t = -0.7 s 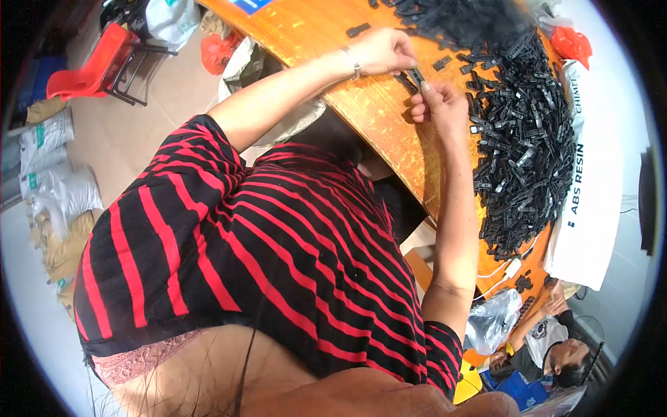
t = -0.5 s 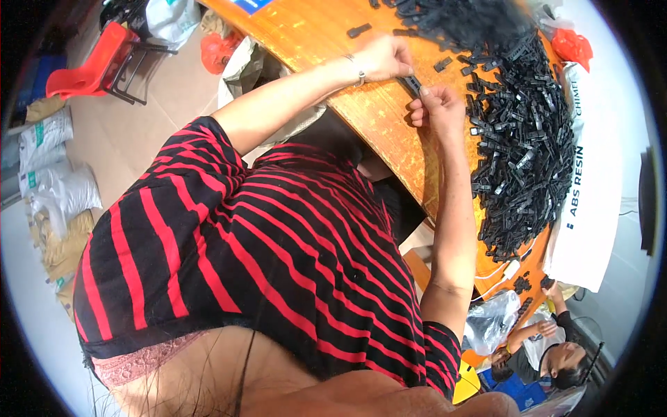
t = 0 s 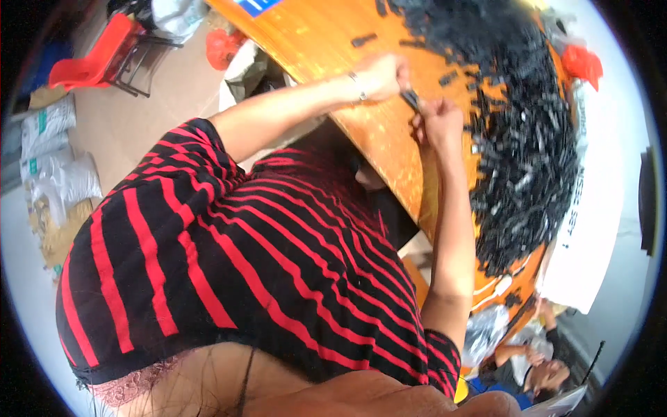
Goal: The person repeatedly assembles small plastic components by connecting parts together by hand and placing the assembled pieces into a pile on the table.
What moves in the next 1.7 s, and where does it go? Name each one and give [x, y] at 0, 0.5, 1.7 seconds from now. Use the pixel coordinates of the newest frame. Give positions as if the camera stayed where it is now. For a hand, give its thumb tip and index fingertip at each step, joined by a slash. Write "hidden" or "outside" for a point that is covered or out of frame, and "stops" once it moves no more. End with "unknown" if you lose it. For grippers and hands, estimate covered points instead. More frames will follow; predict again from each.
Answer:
black plastic buckle pieces: [412, 100] [417, 106] [425, 129]
left hand: [407, 85]/[397, 83] [413, 94]/[405, 87] [411, 126]/[422, 109]
right hand: [421, 101]/[424, 109] [424, 106]/[427, 113] [439, 140]/[438, 146]

